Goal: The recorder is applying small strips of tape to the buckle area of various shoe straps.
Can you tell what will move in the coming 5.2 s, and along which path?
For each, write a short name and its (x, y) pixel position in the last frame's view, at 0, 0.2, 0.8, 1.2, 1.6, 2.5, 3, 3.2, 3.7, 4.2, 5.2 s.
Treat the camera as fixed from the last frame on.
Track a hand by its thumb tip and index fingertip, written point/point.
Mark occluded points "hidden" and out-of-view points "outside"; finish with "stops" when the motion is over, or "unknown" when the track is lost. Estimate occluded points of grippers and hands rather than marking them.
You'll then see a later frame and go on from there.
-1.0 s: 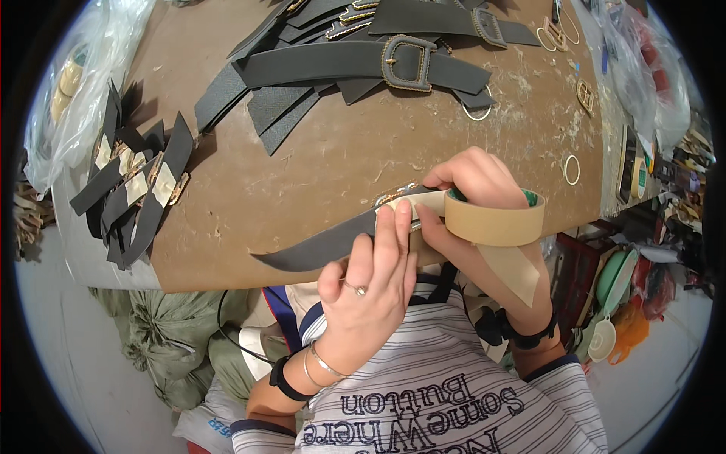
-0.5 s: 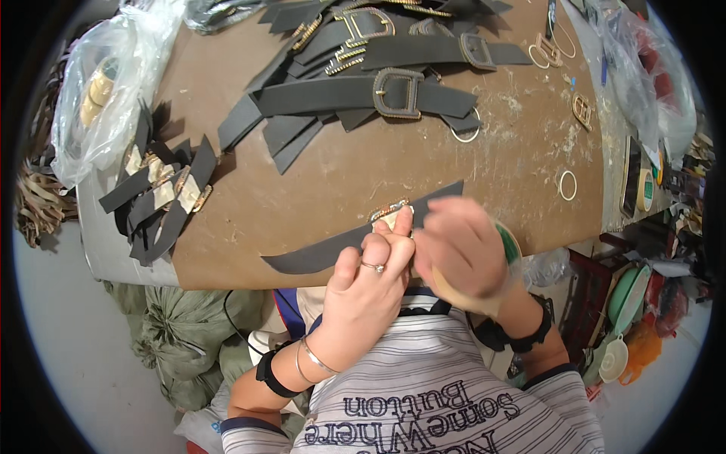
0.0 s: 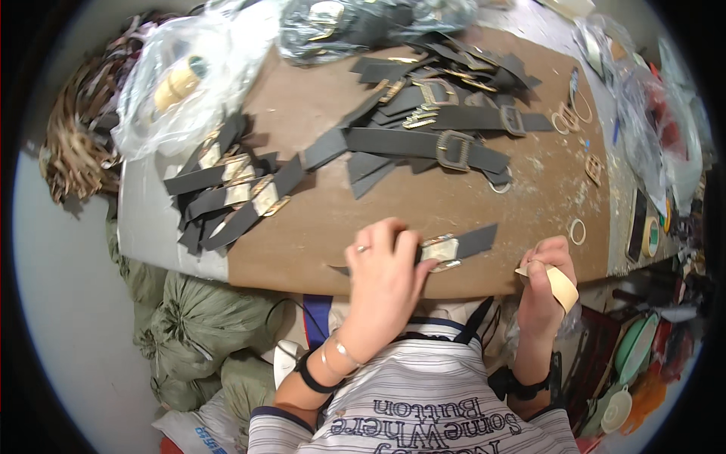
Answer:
roll of beige masking tape: (559, 288) (547, 277) (543, 270) (532, 278) (571, 289) (496, 283) (504, 269) (534, 282) (511, 300) (507, 263) (511, 269)
black shoe strap with buckle: (429, 252) (424, 264) (238, 171) hidden hidden hidden hidden hidden hidden hidden hidden
black shoe strap with buckle: (488, 118) (488, 118) (488, 118) (493, 119) (465, 189) (421, 252) (412, 251) (415, 251) (413, 250) (411, 252) (421, 255)
left hand: (432, 266)/(423, 241) (422, 269)/(408, 256) (254, 178)/(232, 148) (484, 127)/(485, 102) (461, 192)/(457, 184) (398, 276)/(423, 252) (381, 276)/(408, 254) (390, 281)/(410, 256) (427, 295)/(419, 293) (417, 308)/(425, 297) (435, 254)/(440, 239)
right hand: (524, 268)/(530, 265) (510, 258)/(516, 255) (507, 253)/(510, 251) (493, 268)/(493, 266) (544, 285)/(536, 280) (446, 282)/(444, 229) (448, 270)/(448, 228) (484, 278)/(486, 221) (463, 283)/(461, 251) (451, 247)/(450, 247) (461, 252)/(467, 245)

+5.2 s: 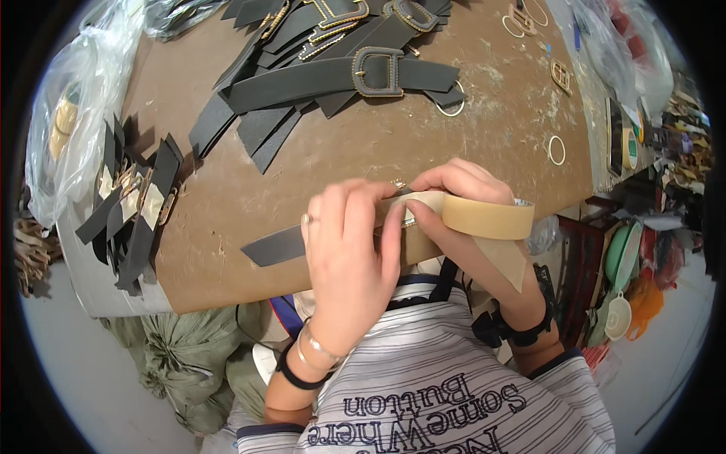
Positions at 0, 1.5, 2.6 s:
roll of beige masking tape: (488, 215) (531, 199) (621, 148)
black shoe strap with buckle: (365, 224) (142, 211) hidden
left hand: (385, 214)/(385, 195) (184, 209)/(146, 189) outside
right hand: (418, 205)/(424, 193) (483, 174)/(490, 176) (584, 140)/(598, 138)

